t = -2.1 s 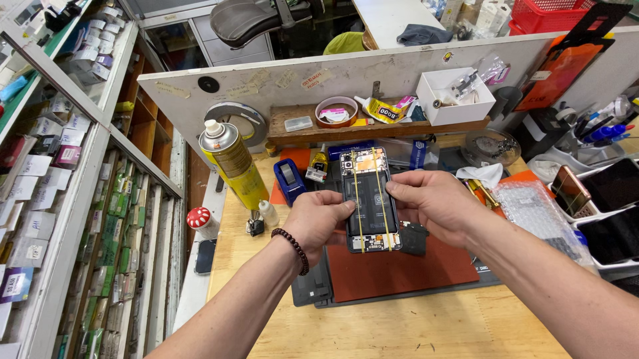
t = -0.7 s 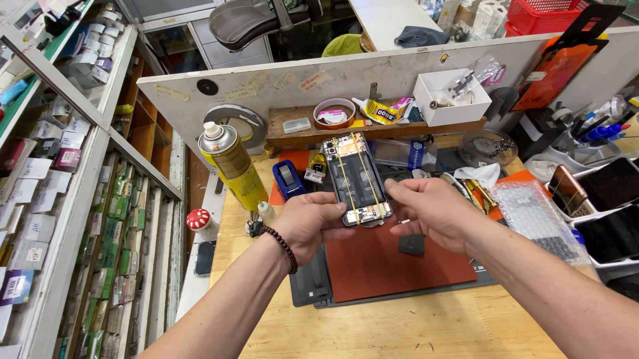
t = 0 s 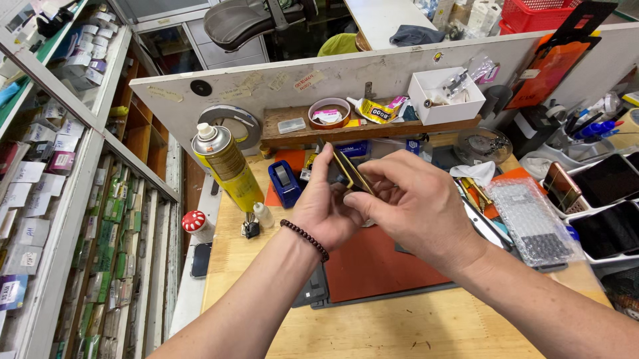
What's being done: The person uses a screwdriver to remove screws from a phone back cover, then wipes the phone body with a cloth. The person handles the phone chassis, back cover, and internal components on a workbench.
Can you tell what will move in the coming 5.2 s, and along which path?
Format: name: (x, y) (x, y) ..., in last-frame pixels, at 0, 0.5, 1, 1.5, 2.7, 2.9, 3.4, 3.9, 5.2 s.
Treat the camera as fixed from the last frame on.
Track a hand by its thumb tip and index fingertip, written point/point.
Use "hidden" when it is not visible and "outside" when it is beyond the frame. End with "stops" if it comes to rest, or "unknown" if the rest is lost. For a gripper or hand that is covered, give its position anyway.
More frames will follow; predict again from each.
opened smartphone with yellow rubber bands: (352, 174) (348, 170) (349, 172) (341, 170) (360, 184) (362, 190) (356, 192) (356, 192) (385, 176)
left hand: (324, 147)/(370, 171) (325, 144)/(365, 154) (336, 144)/(365, 168) (350, 157)/(372, 173) (352, 182)/(338, 182) (339, 190)/(349, 188) (333, 184)/(343, 176) (333, 178)/(340, 174) (362, 166)/(367, 177)
right hand: (353, 201)/(360, 176) (364, 196)/(365, 179) (364, 192)/(363, 177) (370, 188)/(372, 177) (374, 166)/(372, 169) (381, 172)/(376, 176) (382, 179)/(373, 178) (382, 179)/(367, 172) (367, 214)/(396, 153)

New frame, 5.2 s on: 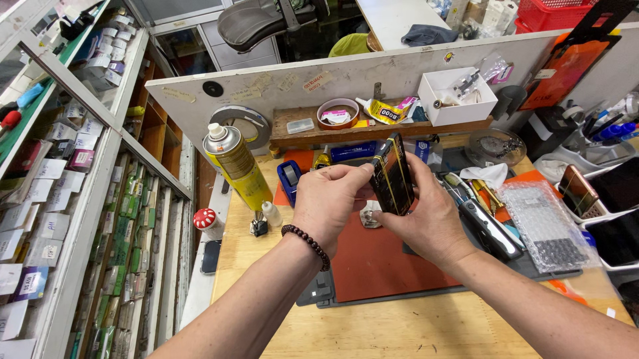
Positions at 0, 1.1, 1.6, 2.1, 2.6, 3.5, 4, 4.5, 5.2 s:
opened smartphone with yellow rubber bands: (392, 177) (384, 207) (378, 182) (393, 189) (410, 181) (375, 193) (401, 188) (397, 181) (368, 199)
left hand: (369, 166)/(374, 178) (345, 172)/(363, 147) (379, 232)/(356, 159) (392, 238)/(378, 192) (410, 255)/(391, 185) (390, 175)/(357, 141) (384, 158)/(345, 136) (412, 241)/(356, 141) (352, 183)/(368, 197)
right hand: (374, 215)/(404, 153) (399, 221)/(358, 208) (402, 174)/(364, 176) (424, 175)/(388, 176) (449, 170)/(392, 176) (382, 206)/(349, 196) (428, 197)/(377, 192) (429, 178)/(375, 180) (361, 213)/(365, 199)

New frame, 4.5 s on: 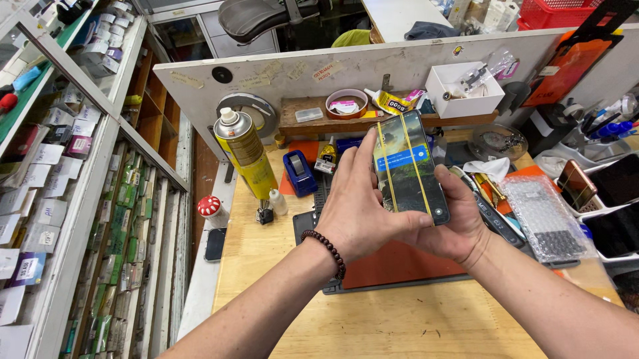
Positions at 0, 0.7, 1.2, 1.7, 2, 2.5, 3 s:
opened smartphone with yellow rubber bands: (409, 169) (376, 188) (377, 192) (377, 189) (376, 191) stops
left hand: (423, 226)/(370, 128) (361, 172)/(376, 186) (362, 187)/(375, 187) (362, 189)/(372, 188) (358, 187)/(368, 188) (353, 184)/(367, 184) (351, 186)/(365, 186)
right hand: (441, 166)/(385, 168) (370, 201)/(372, 188) (398, 186)/(386, 188) (399, 186)/(387, 190) (398, 185)/(385, 191) (398, 181)/(381, 189) (397, 180)/(379, 190)

